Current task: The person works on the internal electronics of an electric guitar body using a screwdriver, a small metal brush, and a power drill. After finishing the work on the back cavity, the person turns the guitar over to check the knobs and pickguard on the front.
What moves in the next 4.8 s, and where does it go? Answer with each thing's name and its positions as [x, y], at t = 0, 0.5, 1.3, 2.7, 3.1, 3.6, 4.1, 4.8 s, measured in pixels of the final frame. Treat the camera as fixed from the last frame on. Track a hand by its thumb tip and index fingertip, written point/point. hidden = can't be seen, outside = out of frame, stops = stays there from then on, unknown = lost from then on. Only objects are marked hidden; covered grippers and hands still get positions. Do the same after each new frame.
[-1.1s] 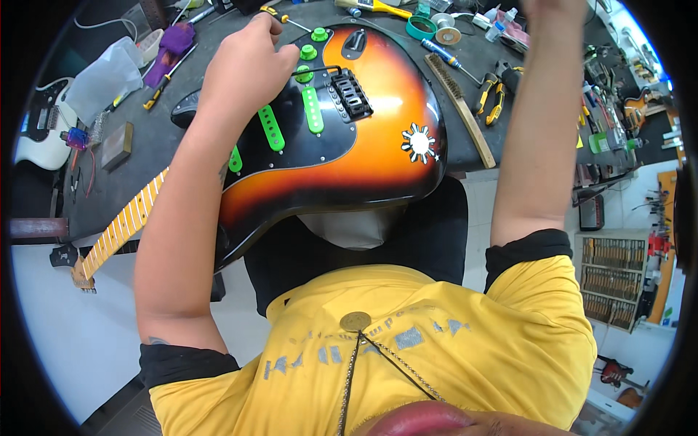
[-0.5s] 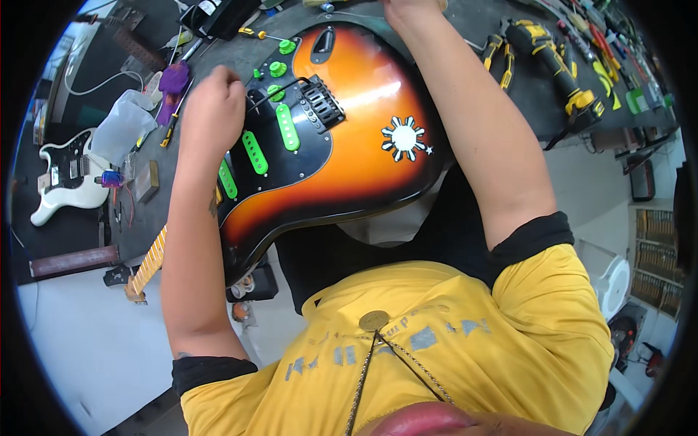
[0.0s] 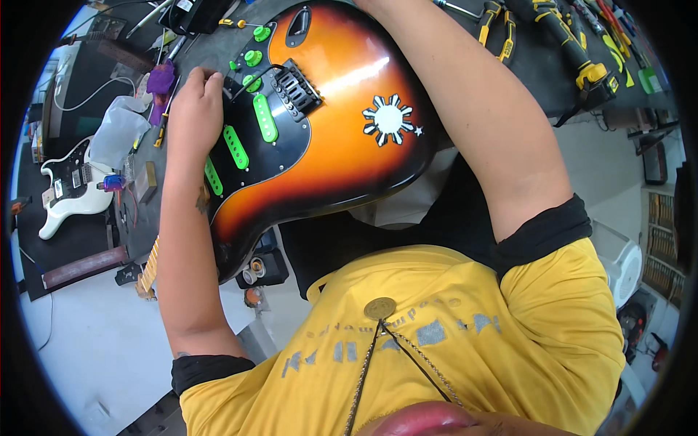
left hand: [215, 75]/[212, 75] [216, 69]/[214, 75] [223, 55]/[220, 48] [221, 65]/[203, 48] [226, 76]/[211, 62] [227, 74]/[214, 67] [204, 71]/[201, 62] [196, 272]/[182, 266]

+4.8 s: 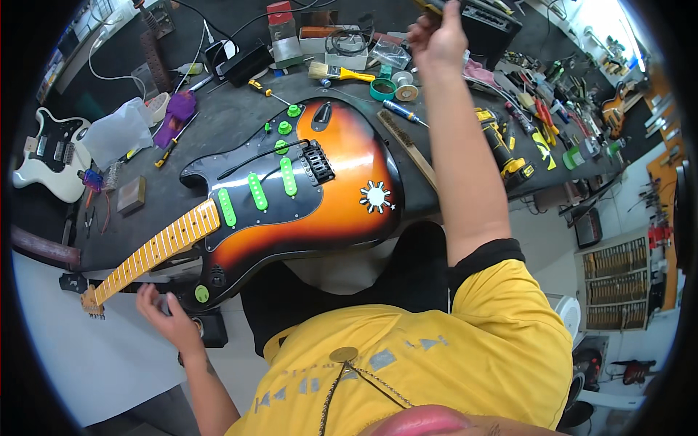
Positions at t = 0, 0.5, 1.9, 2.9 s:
solder wire spool: [405, 87] [405, 87] [413, 84] [429, 82]
slim dark hand tool with yellow trim: [430, 7] [489, 90] hidden hidden
left hand: [166, 297]/[153, 286] [265, 313]/[260, 296] [269, 309]/[263, 293] [269, 307]/[263, 292]
right hand: [454, 4]/[432, 10] [513, 88]/[508, 90] [423, 86]/[427, 78] [428, 84]/[428, 69]

